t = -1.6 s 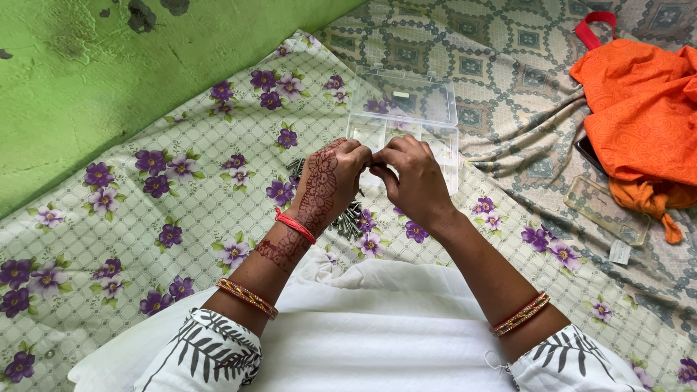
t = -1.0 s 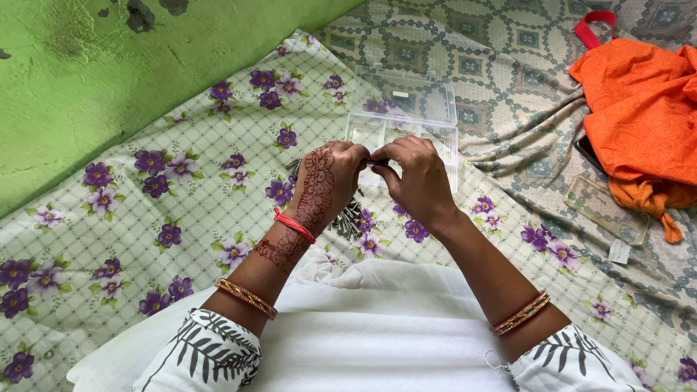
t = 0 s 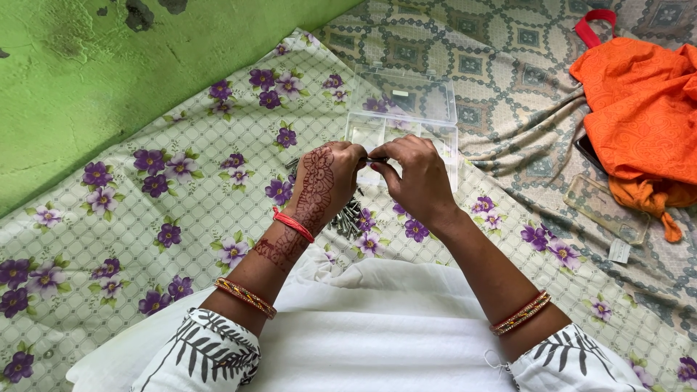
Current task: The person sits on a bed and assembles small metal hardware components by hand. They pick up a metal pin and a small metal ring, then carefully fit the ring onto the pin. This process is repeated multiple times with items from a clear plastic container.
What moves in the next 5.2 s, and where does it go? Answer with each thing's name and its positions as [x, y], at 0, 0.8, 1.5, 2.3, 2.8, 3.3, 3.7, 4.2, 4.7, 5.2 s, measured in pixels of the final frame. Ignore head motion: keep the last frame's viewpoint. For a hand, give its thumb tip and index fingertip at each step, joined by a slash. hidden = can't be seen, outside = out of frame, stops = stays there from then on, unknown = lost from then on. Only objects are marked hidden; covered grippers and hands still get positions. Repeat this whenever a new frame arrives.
left hand: [353, 162]/[358, 161] [357, 160]/[358, 160] [360, 156]/[360, 159] [364, 155]/[364, 157] stops

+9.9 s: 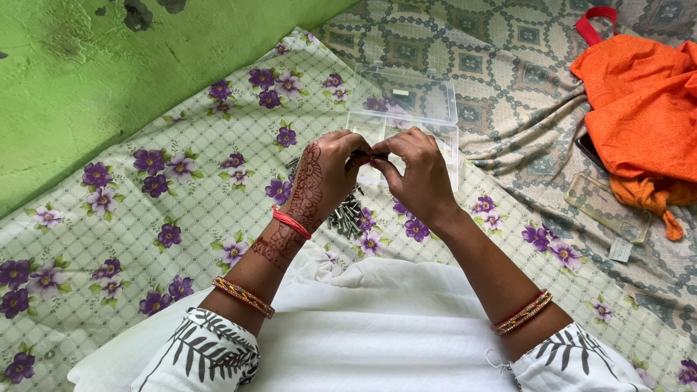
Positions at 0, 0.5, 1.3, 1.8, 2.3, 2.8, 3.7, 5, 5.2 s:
small metal pin: [374, 156] [373, 158] [401, 140] [433, 169] [397, 172] [390, 180] hidden hidden hidden
left hand: [365, 152]/[363, 153] [365, 154]/[365, 156] [360, 149]/[363, 148] [353, 157]/[353, 157] [349, 165]/[345, 166] [331, 177]/[330, 173] [332, 204]/[345, 191] [363, 152]/[364, 144] [369, 156]/[370, 152]
right hand: [375, 163]/[375, 154] [373, 166]/[375, 154] [408, 144]/[407, 138] [442, 174]/[443, 174] [407, 175]/[406, 174] [415, 178]/[400, 178] [388, 191]/[388, 183] [382, 153]/[367, 158] [379, 156]/[371, 157]

